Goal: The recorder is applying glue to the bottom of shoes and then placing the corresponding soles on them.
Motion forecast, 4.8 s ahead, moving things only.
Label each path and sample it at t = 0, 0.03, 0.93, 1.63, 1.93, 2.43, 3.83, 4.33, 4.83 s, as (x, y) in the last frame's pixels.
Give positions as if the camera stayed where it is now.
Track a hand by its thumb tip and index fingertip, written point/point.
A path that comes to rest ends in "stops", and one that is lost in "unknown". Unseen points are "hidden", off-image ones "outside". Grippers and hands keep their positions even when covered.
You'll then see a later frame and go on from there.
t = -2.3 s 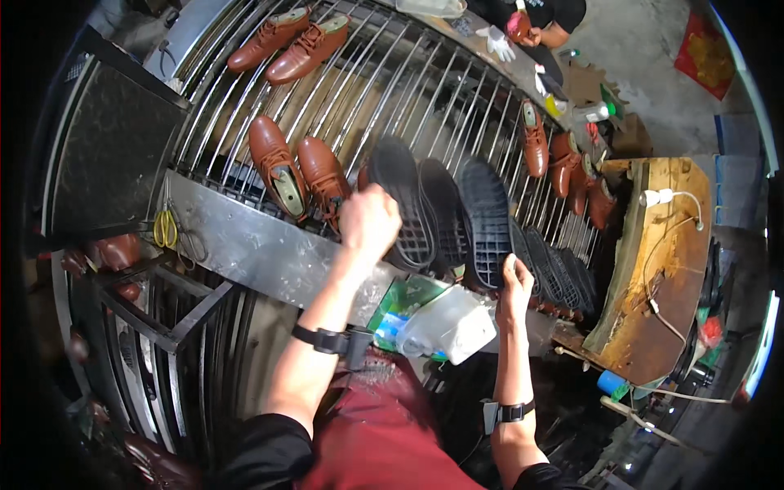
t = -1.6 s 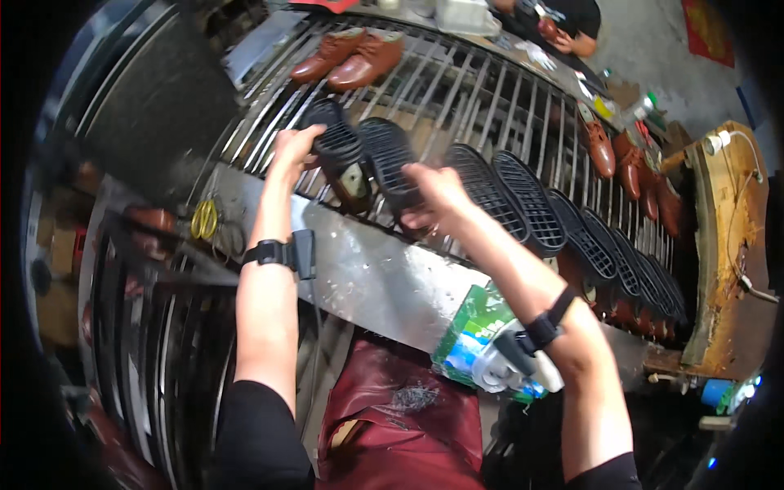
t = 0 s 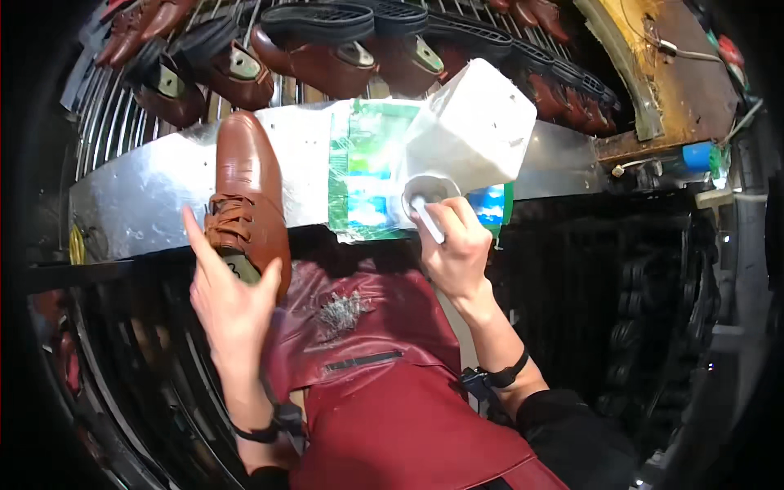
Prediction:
white glue brush: (428, 218) (431, 216) (400, 244) (336, 173) (352, 268) (388, 315) (435, 205) (412, 261) (402, 336)
brown leather shoe: (249, 202) (249, 205) (276, 296) (284, 296) (283, 289) (288, 276) (282, 274) (291, 300) (270, 264)
left hand: (270, 263)/(203, 215) (263, 248)/(206, 202) (270, 283)/(261, 275) (270, 283)/(265, 276) (268, 275)/(262, 268) (271, 271)/(263, 245) (273, 309)/(248, 253) (271, 318)/(272, 272) (237, 272)/(254, 243)
right hand: (428, 214)/(437, 204) (430, 212)/(437, 203) (405, 240)/(398, 233) (324, 173)/(323, 178) (350, 272)/(344, 269) (378, 339)/(368, 322) (437, 203)/(433, 207) (416, 255)/(409, 259) (391, 356)/(389, 345)

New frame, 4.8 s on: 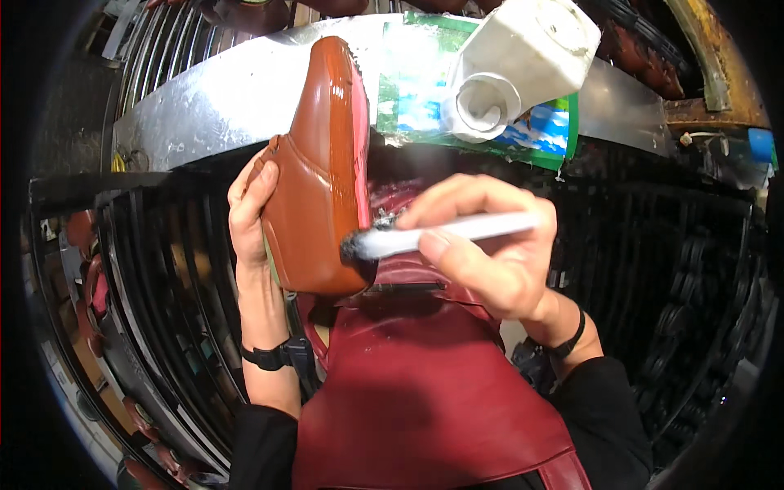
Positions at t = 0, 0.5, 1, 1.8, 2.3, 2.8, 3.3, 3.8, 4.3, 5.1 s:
white glue brush: (441, 234) (487, 248) (405, 101) (430, 100) (431, 114) (511, 113) (450, 150) (395, 83) (418, 319) (459, 185)
brown leather shoe: (318, 178) (306, 168) (299, 175) (172, 41) (207, 23) stops
brown leather shoe: hidden hidden hidden hidden outside (205, 435) (319, 184) (317, 190) (322, 189) (328, 141)
left hand: (270, 162)/(295, 137) (275, 189)/(285, 143) (231, 165)/(252, 134) (175, 27)/(137, 58) unknown
right hand: (422, 256)/(423, 243) (481, 278)/(434, 241) (401, 92)/(394, 96) (456, 81)/(444, 96) (484, 96)/(463, 99) (506, 119)/(515, 114) (470, 128)/(453, 136) (385, 68)/(382, 79) (419, 320)/(408, 296) (451, 228)/(444, 172)

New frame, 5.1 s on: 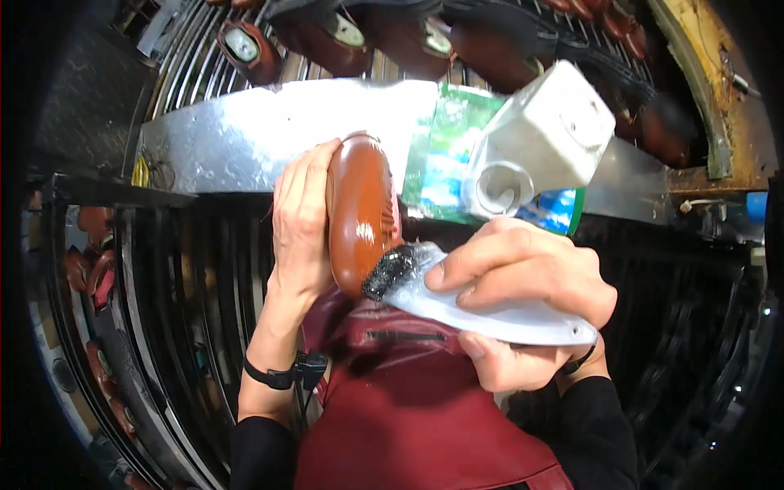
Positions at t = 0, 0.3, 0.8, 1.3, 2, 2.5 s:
white glue brush: (478, 300) (488, 166) (515, 201) (492, 240) (452, 356) (519, 297)
brown leather shoe: (363, 214) (355, 122) (361, 219) (371, 263) (354, 254) (357, 230)
left hand: (354, 200)/(336, 139) (350, 185)/(335, 103) (324, 253)/(317, 203) (335, 288)/(349, 242) (309, 239)/(328, 216) (382, 256)/(363, 212)
right hand: (467, 327)/(469, 293) (473, 188)/(474, 160) (519, 197)/(514, 201) (499, 229)/(490, 235) (439, 359)/(446, 346) (510, 317)/(484, 279)

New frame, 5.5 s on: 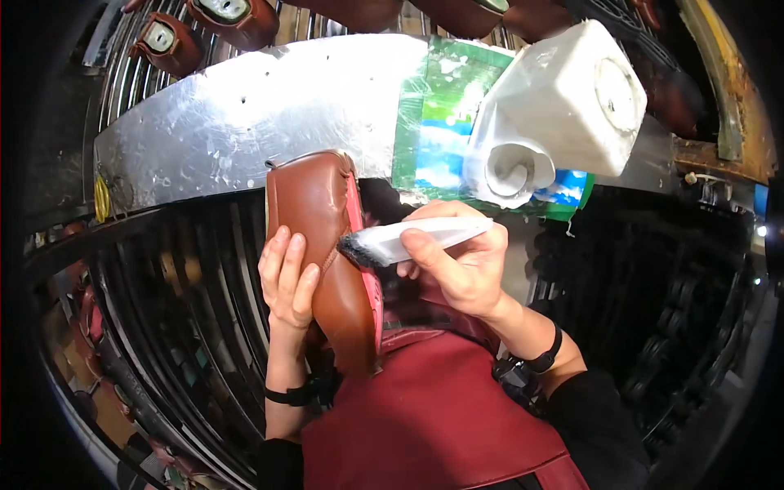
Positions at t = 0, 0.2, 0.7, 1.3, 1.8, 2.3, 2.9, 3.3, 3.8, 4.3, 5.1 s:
white glue brush: (416, 239) (396, 152) (416, 280) (458, 382) (535, 376) (555, 207) (513, 200) (458, 368) (472, 399) (535, 296) (487, 204)
brown leather shoe: (323, 255) (327, 258) (324, 256) (342, 250) (334, 188) (270, 120) (355, 259) (333, 246) (317, 230) (284, 224) (137, 61)
left hand: (317, 263)/(312, 264) (315, 264)/(312, 263) (313, 256)/(305, 250) (328, 253)/(315, 223) (303, 204)/(289, 129) (251, 202)/(220, 121) (320, 310)/(318, 245) (296, 274)/(307, 217) (262, 250)/(292, 208) (375, 284)/(299, 238) (121, 39)/(109, 52)
right hand: (411, 237)/(405, 230) (381, 145)/(380, 146) (410, 285)/(407, 275) (442, 388)/(443, 375) (516, 406)/(517, 373) (562, 202)/(553, 196) (535, 181)/(516, 189) (443, 377)/(449, 362) (453, 410)/(459, 396) (523, 315)/(480, 296) (511, 190)/(494, 196)

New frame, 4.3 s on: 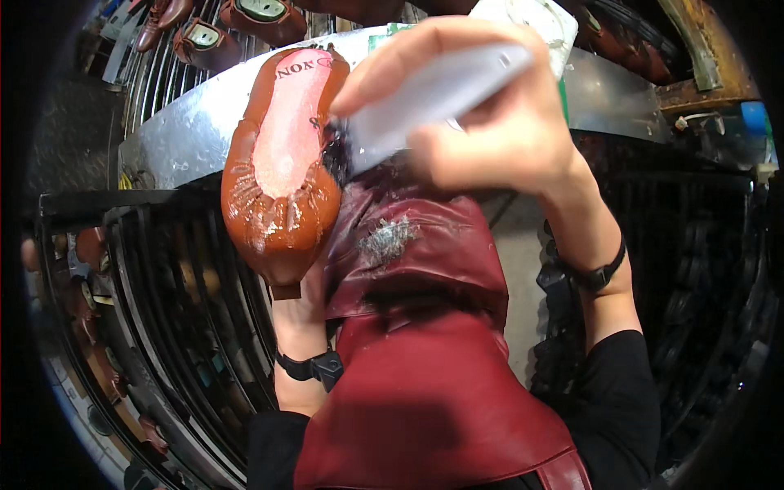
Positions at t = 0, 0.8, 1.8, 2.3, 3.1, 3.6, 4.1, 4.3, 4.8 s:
white glue brush: (429, 104) (438, 122) (470, 125) (488, 127) (370, 127) (391, 207) (414, 209) (420, 248) (398, 55)
brown leather shoe: (285, 165) (168, 73) (196, 57) stops
brown leather shoe: hidden hidden outside (221, 474) (317, 194) (316, 196) (330, 197) (327, 185) (295, 74)
left hand: (345, 181)/(290, 148) (156, 52)/(145, 62) outside unknown
right hand: (434, 133)/(377, 98) (453, 104)/(446, 118) (498, 106)/(480, 113) (480, 122)/(486, 120) (364, 116)/(363, 120) (383, 217)/(378, 207) (413, 210)/(405, 206) (413, 271)/(405, 240) (391, 82)/(378, 54)

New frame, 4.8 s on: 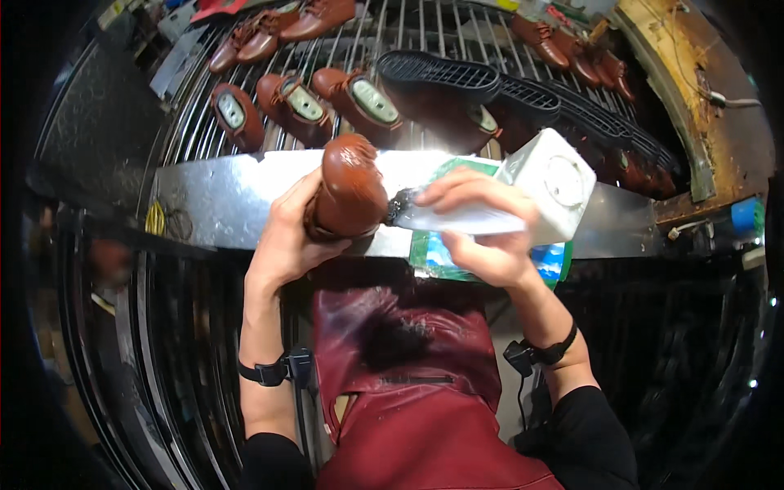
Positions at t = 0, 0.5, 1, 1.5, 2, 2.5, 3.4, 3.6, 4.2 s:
white glue brush: (456, 216) (506, 251) (484, 273) (454, 394) (496, 346) (454, 233) hidden hidden hidden
brown leather shoe: (349, 187) (358, 269) (383, 306) (370, 301) (357, 279) (356, 266) (197, 124) hidden hidden
left hand: (345, 245)/(340, 170) (330, 299)/(317, 255) (351, 332)/(354, 289) (332, 296)/(343, 270) (319, 275)/(330, 254) (352, 275)/(341, 242) (218, 105)/(203, 108) (256, 80)/(256, 80) (621, 387)/(620, 376)
right hand: (446, 238)/(440, 213) (509, 248)/(508, 247) (493, 266)/(484, 270) (440, 394)/(442, 385) (490, 364)/(472, 336) (468, 209)/(457, 219) (583, 324)/(595, 316) (565, 413)/(567, 419) (451, 460)/(440, 457)

